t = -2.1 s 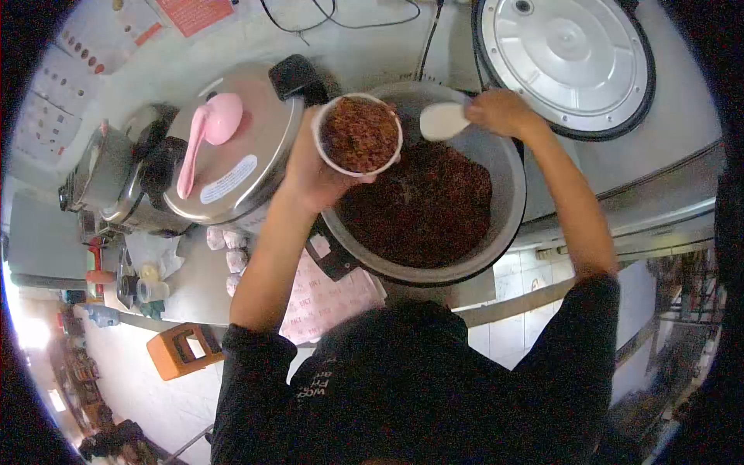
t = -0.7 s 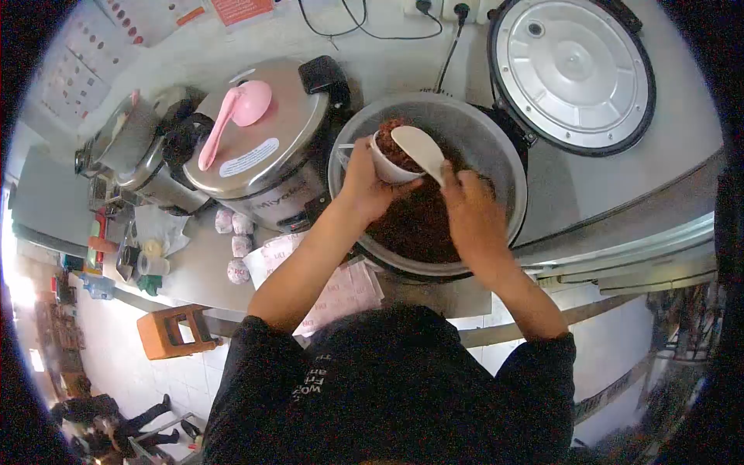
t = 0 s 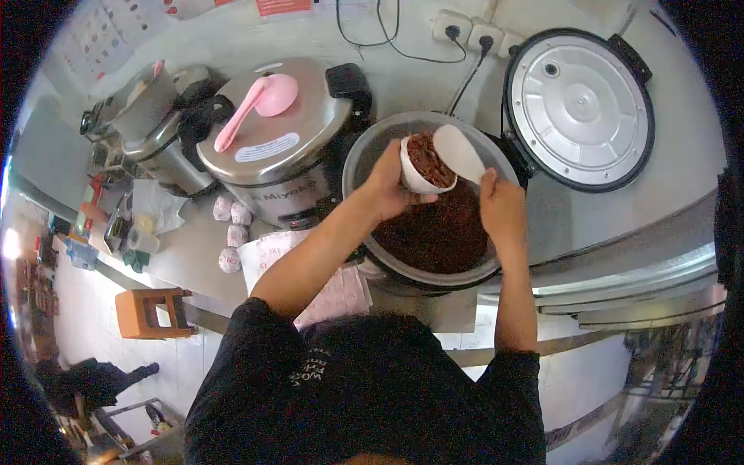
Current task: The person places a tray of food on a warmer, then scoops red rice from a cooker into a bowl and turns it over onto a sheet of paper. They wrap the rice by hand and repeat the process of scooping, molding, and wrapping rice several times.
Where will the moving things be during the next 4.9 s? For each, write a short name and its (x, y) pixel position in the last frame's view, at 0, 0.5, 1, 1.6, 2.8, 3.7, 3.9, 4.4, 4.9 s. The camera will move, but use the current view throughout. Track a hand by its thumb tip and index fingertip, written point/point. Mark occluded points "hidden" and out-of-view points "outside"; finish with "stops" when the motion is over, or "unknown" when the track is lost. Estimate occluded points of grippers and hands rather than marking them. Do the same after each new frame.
small white bowl: (425, 165) (440, 181) (415, 284) (295, 278) (387, 311) stops
white rice paddle: (462, 156) (461, 156) (461, 203) stops
pink printed wrapping paper: (320, 285) (320, 285) (320, 285) (320, 285) (272, 286) (277, 274) (283, 280) (290, 297) (291, 286)
molded red rice portion: (429, 160) (448, 182) (412, 287) hidden (286, 281) hidden hidden hidden hidden
left hand: (410, 137)/(437, 143) (412, 154)/(441, 162) (358, 288)/(370, 260) (271, 328)/(271, 316) (255, 304)/(258, 295) (282, 295)/(290, 281) (287, 283)/(296, 279) (284, 296)/(296, 284) (277, 284)/(285, 278)
right hand: (489, 170)/(490, 194) (483, 189)/(486, 202) (416, 302)/(400, 267) (284, 290)/(283, 264) (322, 323)/(323, 315) (305, 265)/(313, 253) (305, 280)/(306, 272) (308, 308)/(308, 300) (313, 293)/(321, 289)

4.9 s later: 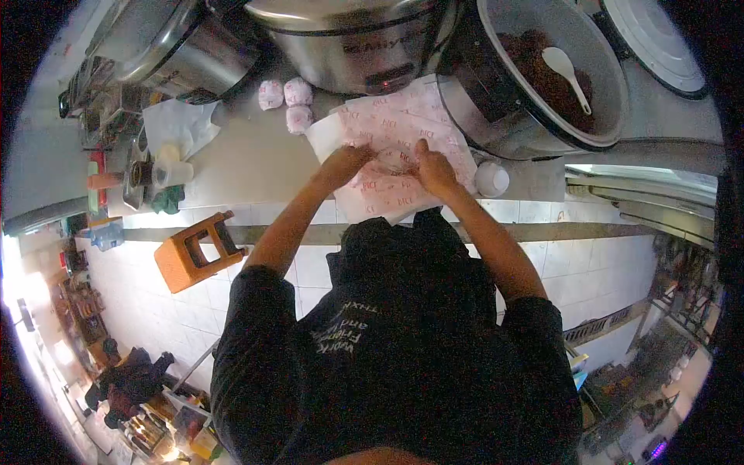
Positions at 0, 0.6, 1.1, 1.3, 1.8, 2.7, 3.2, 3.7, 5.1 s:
small white bowl: (492, 179) (492, 179) (492, 179) (492, 179) (492, 179) (477, 173) (499, 172) (358, 165) (417, 152)
pink printed wrapping paper: (393, 160) (391, 165) (381, 161) (353, 155) (303, 189) (275, 145) (273, 118) stops
left hand: (366, 163)/(374, 154) (386, 172)/(388, 148) (376, 189)/(358, 148) (339, 201)/(312, 152) (265, 191)/(288, 171) (265, 147)/(249, 146) (283, 122)/(252, 116) (411, 195)/(337, 139) (385, 109)/(410, 103)
right hand: (413, 166)/(420, 160) (407, 162)/(411, 161) (349, 180)/(376, 144) (303, 183)/(328, 144) (276, 200)/(256, 186) (423, 173)/(434, 155) (489, 178)/(507, 162) (566, 66)/(568, 58) (563, 79)/(567, 81)

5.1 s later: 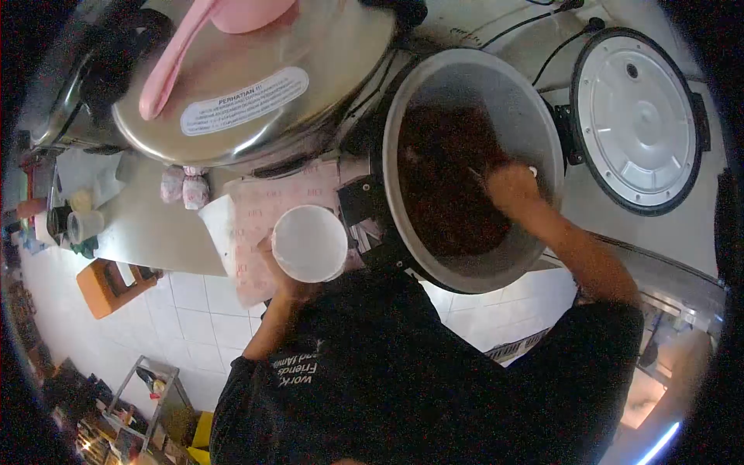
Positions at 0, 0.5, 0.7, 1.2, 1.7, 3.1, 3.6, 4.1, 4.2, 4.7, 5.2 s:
small white bowl: (309, 243) (301, 244) (297, 248) (284, 278) (336, 340) (348, 329) (317, 301) (290, 224) (296, 216) (295, 214) (362, 252)
white rice paddle: (488, 176) (447, 175) (444, 195) (452, 212) (452, 212) (452, 212) (447, 195) (444, 112) (425, 120) (460, 176) (476, 215)
left hand: (267, 229)/(298, 213) (263, 239)/(290, 228) (275, 244)/(284, 228) (213, 294)/(267, 225) (303, 363)/(324, 294) (310, 316)/(343, 295) (261, 282)/(294, 256) (248, 210)/(277, 194) (249, 204)/(274, 188) (249, 204)/(277, 180) (289, 226)/(330, 182)
right hand: (490, 184)/(495, 183) (455, 194)/(456, 190) (454, 212)/(456, 209) (454, 288)/(455, 266) (353, 377)/(351, 360) (373, 285)/(367, 279) (479, 175)/(477, 161) (455, 123)/(455, 110) (441, 125)/(444, 121) (455, 204)/(462, 199) (489, 226)/(483, 216)

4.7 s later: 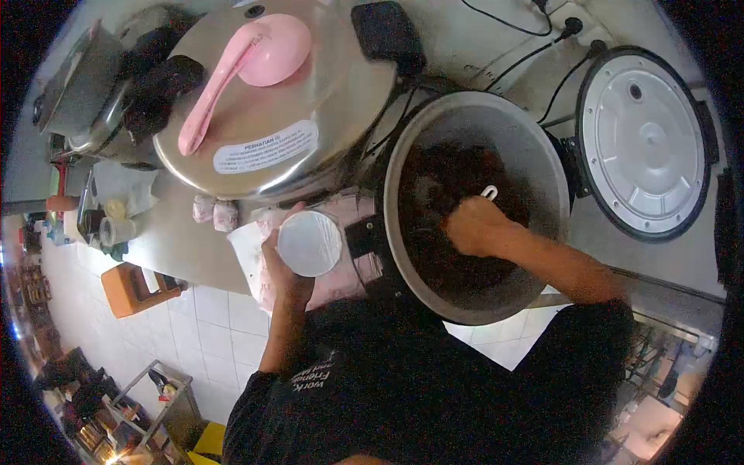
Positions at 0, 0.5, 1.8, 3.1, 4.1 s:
small white bowl: (309, 243) (350, 275) (472, 188) (445, 244) (506, 227)
white rice paddle: (465, 213) (474, 246) (510, 134) (462, 261) (591, 210)
molded red rice portion: hidden hidden (454, 167) (419, 198) (495, 182)
left hand: (269, 231)/(295, 212) (291, 252)/(329, 219) (441, 130)/(473, 146) (391, 199)/(435, 186) (491, 180)/(519, 188)
right hand: (458, 239)/(465, 235) (486, 261)/(482, 251) (534, 160)/(535, 163) (479, 279)/(491, 273) (586, 281)/(586, 266)

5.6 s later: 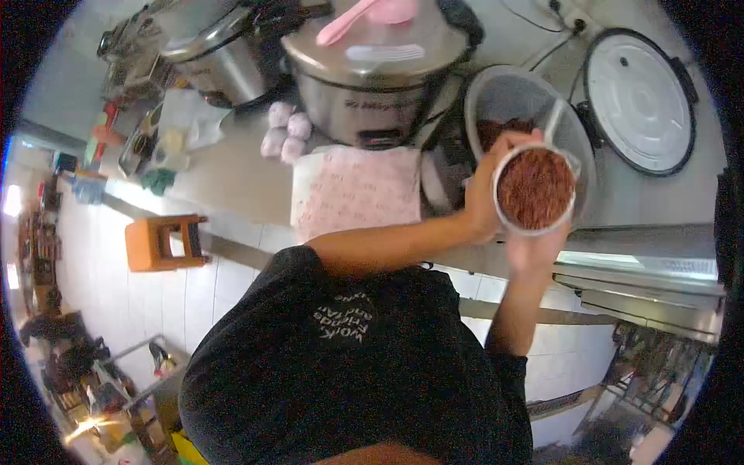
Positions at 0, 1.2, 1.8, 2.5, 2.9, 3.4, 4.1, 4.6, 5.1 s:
small white bowl: (535, 189) (434, 238) (466, 254) stops
pink printed wrapping paper: (360, 195) (360, 195) (356, 203) (353, 202) (347, 208) (348, 198) (354, 206) (348, 197) (359, 201)
molded red rice portion: (535, 189) (343, 206) (343, 206) (343, 206) (343, 206) hidden hidden hidden hidden
left hand: (501, 147)/(526, 150) (297, 225)/(302, 218) (304, 219)/(306, 211) (298, 218)/(300, 211) (299, 232)/(304, 221) (309, 195)/(303, 186) (341, 223)/(350, 210) (319, 215)/(326, 206) (332, 205)/(332, 200)
right hand: (574, 181)/(549, 148) (415, 241)/(436, 225) (405, 259)/(434, 242) (378, 247)/(379, 243) (369, 260)/(370, 256) (377, 202)/(387, 192) (363, 217)/(365, 210) (370, 226)/(367, 217) (366, 204)/(370, 205)

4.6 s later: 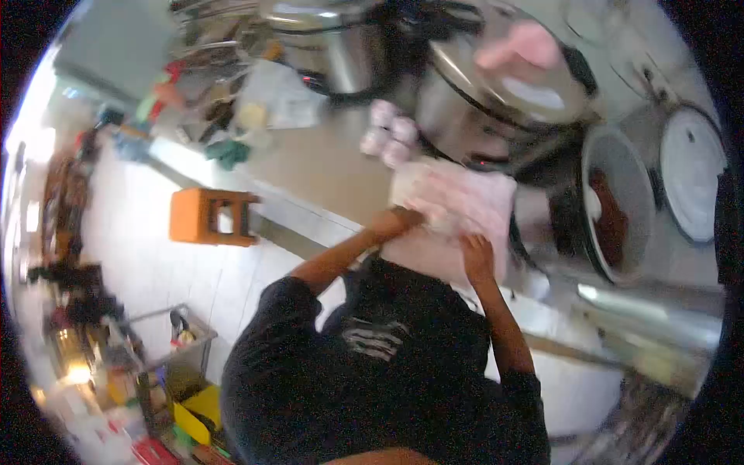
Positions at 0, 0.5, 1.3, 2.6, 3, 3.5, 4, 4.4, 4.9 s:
small white bowl: (535, 285) (535, 285) (535, 285) (540, 283) (541, 314) (447, 223) (417, 215) (457, 230) (467, 251)
pink printed wrapping paper: (442, 212) (449, 217) (475, 217) (358, 110) stops
left hand: (416, 226)/(422, 218) (429, 218)/(428, 213) (434, 252)/(448, 205) (357, 106)/(350, 97) (390, 148)/(385, 129) (446, 248)/(450, 195) (425, 242)/(415, 195) (472, 260)/(462, 212) (483, 278)/(459, 229)
right hand: (465, 246)/(463, 236) (461, 223)/(464, 224) (441, 211)/(468, 192) (533, 266)/(558, 276) (559, 320)/(554, 303) (508, 260)/(510, 253) (508, 278)/(511, 260) (565, 299)/(569, 293) (598, 194)/(596, 184)

